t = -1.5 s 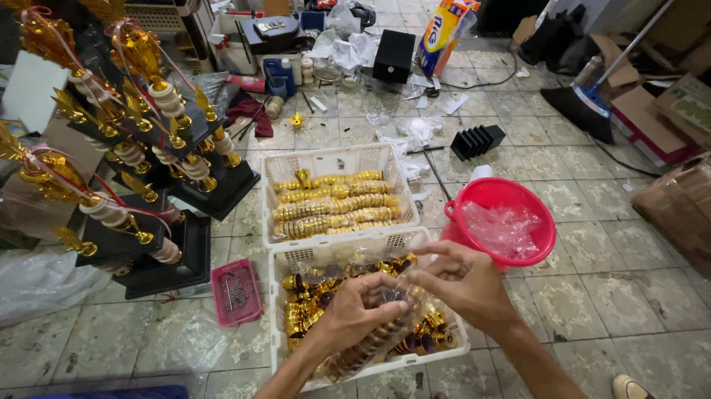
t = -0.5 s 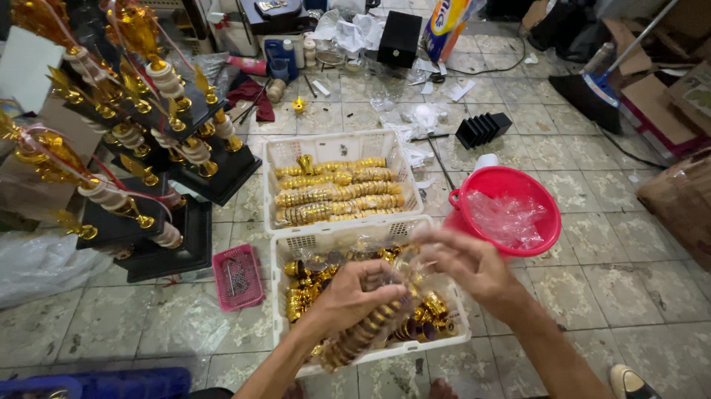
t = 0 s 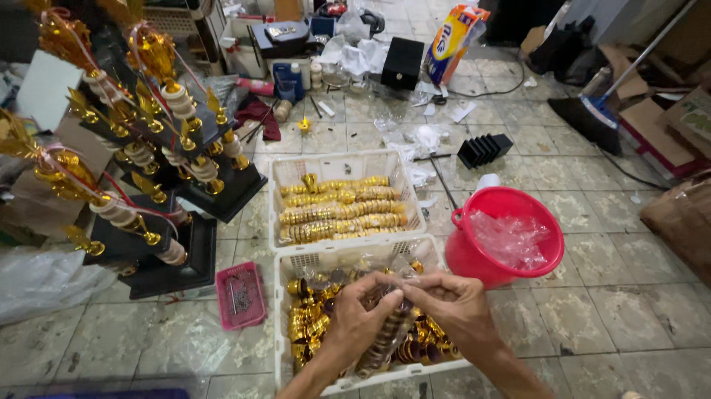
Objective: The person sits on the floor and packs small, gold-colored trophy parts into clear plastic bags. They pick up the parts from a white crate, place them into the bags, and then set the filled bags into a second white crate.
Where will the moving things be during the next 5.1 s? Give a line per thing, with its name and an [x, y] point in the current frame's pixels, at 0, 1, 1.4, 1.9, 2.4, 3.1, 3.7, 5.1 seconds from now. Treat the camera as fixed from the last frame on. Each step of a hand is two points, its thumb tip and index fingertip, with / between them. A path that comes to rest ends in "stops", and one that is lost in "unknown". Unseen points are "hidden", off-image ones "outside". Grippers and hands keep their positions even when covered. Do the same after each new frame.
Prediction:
clear bag filled with gold trophy parts: [384, 330] [387, 336] [371, 341] [372, 342] [379, 345] [381, 338] [380, 338] [375, 312]
left hand: [398, 292]/[402, 291] [389, 286]/[391, 285] [380, 284]/[381, 284] [380, 286]/[379, 286] [381, 288]/[380, 289] [388, 294]/[381, 280] [391, 300]/[391, 291] [404, 309]/[396, 279]
right hand: [405, 295]/[404, 285] [399, 295]/[402, 277] [383, 315]/[376, 292] [384, 310]/[380, 296] [382, 311]/[374, 300] [396, 302]/[388, 287] [404, 303]/[394, 288] [409, 303]/[398, 300]

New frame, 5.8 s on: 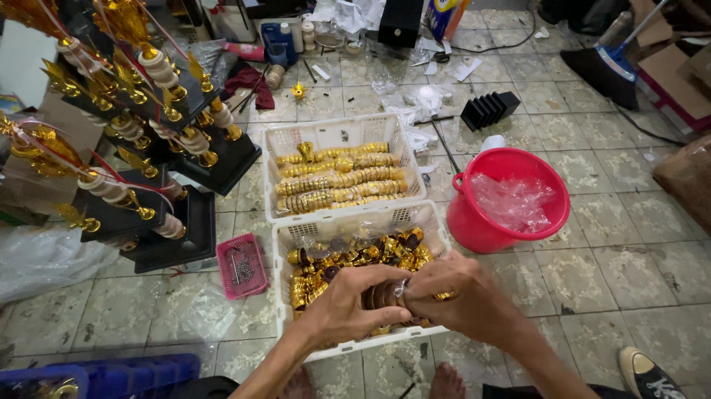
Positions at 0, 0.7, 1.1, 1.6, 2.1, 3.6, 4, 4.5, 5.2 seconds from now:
clear bag filled with gold trophy parts: [383, 296] [366, 284] [361, 285] [361, 280] [362, 277] [354, 319] [388, 263] [387, 237] [393, 251]
left hand: [410, 318]/[411, 280] [391, 301]/[397, 268] [388, 302]/[391, 271] [384, 295]/[392, 260] [381, 291]/[389, 256] [391, 283]/[394, 265] [343, 298]/[366, 249] [357, 257]/[343, 213] [368, 265]/[351, 227]
right hand: [406, 295]/[420, 311] [395, 290]/[390, 281] [383, 304]/[383, 300] [392, 297]/[382, 281] [391, 293]/[394, 283] [395, 309]/[372, 264] [439, 248]/[424, 227] [439, 241]/[429, 217] [418, 281]/[413, 234]

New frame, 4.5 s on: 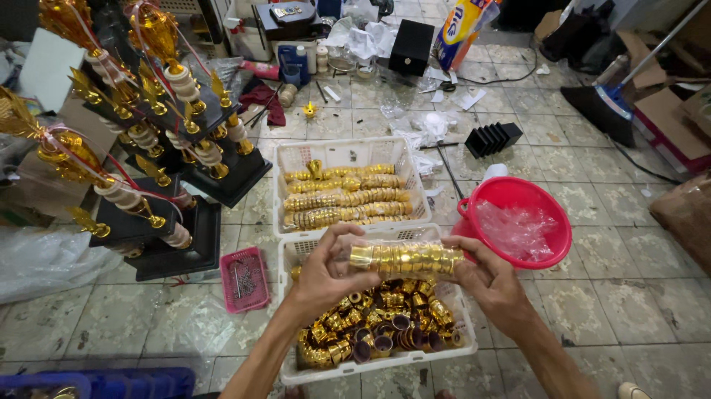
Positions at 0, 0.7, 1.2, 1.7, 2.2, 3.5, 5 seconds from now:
clear bag filled with gold trophy parts: [404, 259] [412, 273] [415, 266] [416, 253] [429, 233] [296, 212] [309, 220]
left hand: [376, 278]/[363, 234] [384, 286]/[369, 247] [379, 288]/[372, 247] [389, 282]/[358, 211] [406, 311]/[396, 291] [366, 308]/[363, 323] [337, 244]/[331, 254]
right hand: [454, 266]/[444, 242] [434, 304]/[430, 259] [442, 294]/[442, 251] [451, 272]/[444, 250] [453, 237]/[456, 224] [311, 215]/[325, 207] [400, 284]/[403, 284]

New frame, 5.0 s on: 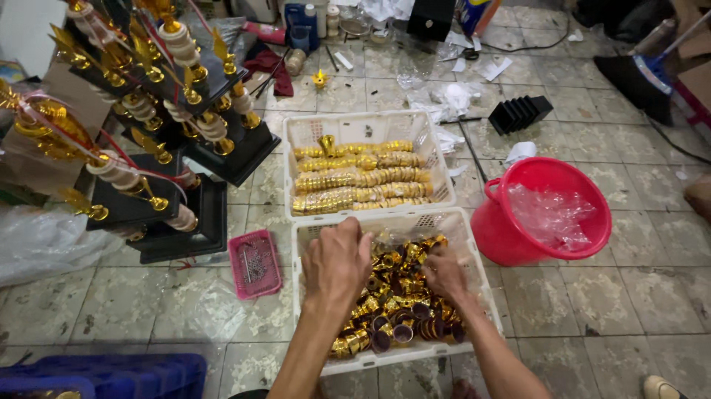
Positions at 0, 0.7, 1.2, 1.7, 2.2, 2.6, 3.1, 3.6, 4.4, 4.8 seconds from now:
clear plastic bag: hidden [430, 251] [431, 245] [429, 243] [439, 247] [448, 260] [462, 247] [460, 249] [456, 263] [455, 265]
left hand: [367, 234]/[360, 245] [426, 262]/[396, 244] [455, 259]/[442, 257] [377, 214]/[379, 264] [377, 210]/[369, 204] [385, 214]/[384, 236] [384, 218]/[393, 226] [392, 229]/[379, 227] [381, 224]/[375, 229] [384, 217]/[382, 229]
right hand: [421, 269]/[423, 269] [433, 247]/[429, 233] [457, 351]/[470, 277] [495, 272]/[488, 279] [504, 263]/[494, 276] [501, 276]/[509, 242] [520, 275]/[509, 271] [538, 259]/[525, 251] [536, 274]/[531, 251] [542, 265]/[532, 250]

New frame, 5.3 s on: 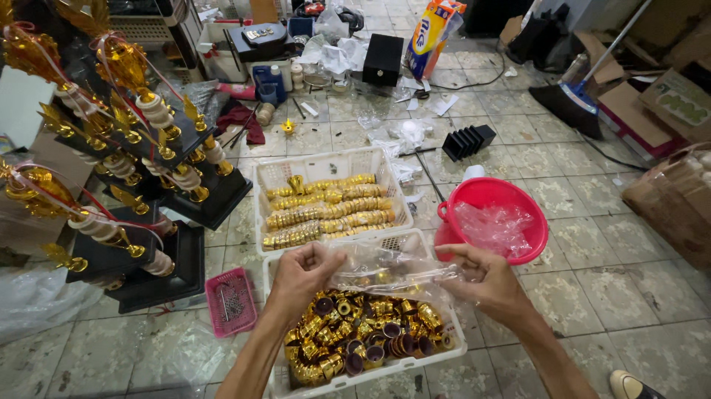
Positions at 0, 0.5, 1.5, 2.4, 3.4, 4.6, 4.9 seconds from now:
clear plastic bag: [389, 273] [387, 274] [383, 272] [342, 266] [308, 244] [301, 246] [299, 246]
left hand: [341, 254]/[332, 267] [313, 237]/[321, 257] [328, 246]/[319, 271] [353, 257]/[337, 239] [318, 235]/[309, 227] [306, 231]/[312, 232] [304, 230]/[310, 228]
right hand: [448, 286]/[446, 252] [453, 265]/[443, 257] [447, 270]/[443, 254] [401, 287]/[386, 289] [370, 329]/[355, 303] [367, 338]/[353, 316] [370, 334]/[353, 321]

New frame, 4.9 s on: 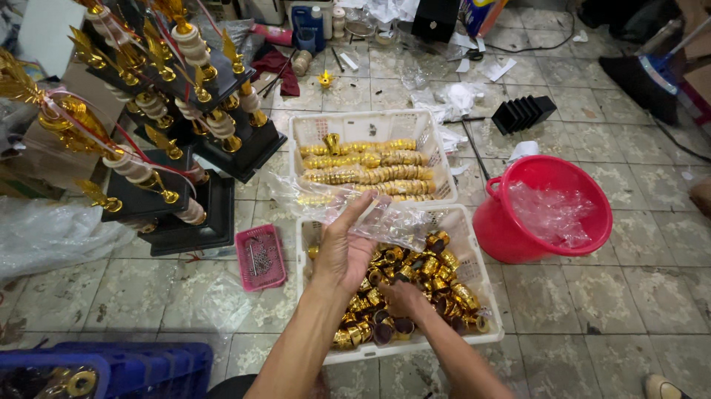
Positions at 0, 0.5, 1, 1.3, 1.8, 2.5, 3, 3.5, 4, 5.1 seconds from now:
clear plastic bag: [355, 213] [346, 208] [357, 211] [377, 217] [384, 222] [377, 222] [379, 226] [381, 227] [387, 211] [436, 230]
short stack of gold trophy parts: hidden [391, 301] [477, 223] [482, 246] [464, 245] [480, 286] [468, 258] [459, 255] [447, 251] [459, 263]
left hand: [368, 196]/[366, 193] [359, 194]/[354, 190] [367, 196]/[362, 193] [392, 212]/[387, 199] [409, 221]/[355, 202] [398, 212]/[360, 226] [388, 208]/[385, 214] [395, 215]/[360, 207] [450, 254]/[391, 195] [469, 272]/[463, 261]
right hand: [397, 306]/[381, 291] [386, 306]/[386, 287] [482, 215]/[479, 231] [495, 257]/[492, 232] [470, 253]/[468, 226] [502, 284]/[449, 266] [478, 264]/[461, 242] [458, 272]/[461, 238] [461, 269]/[461, 227] [470, 265]/[480, 266]

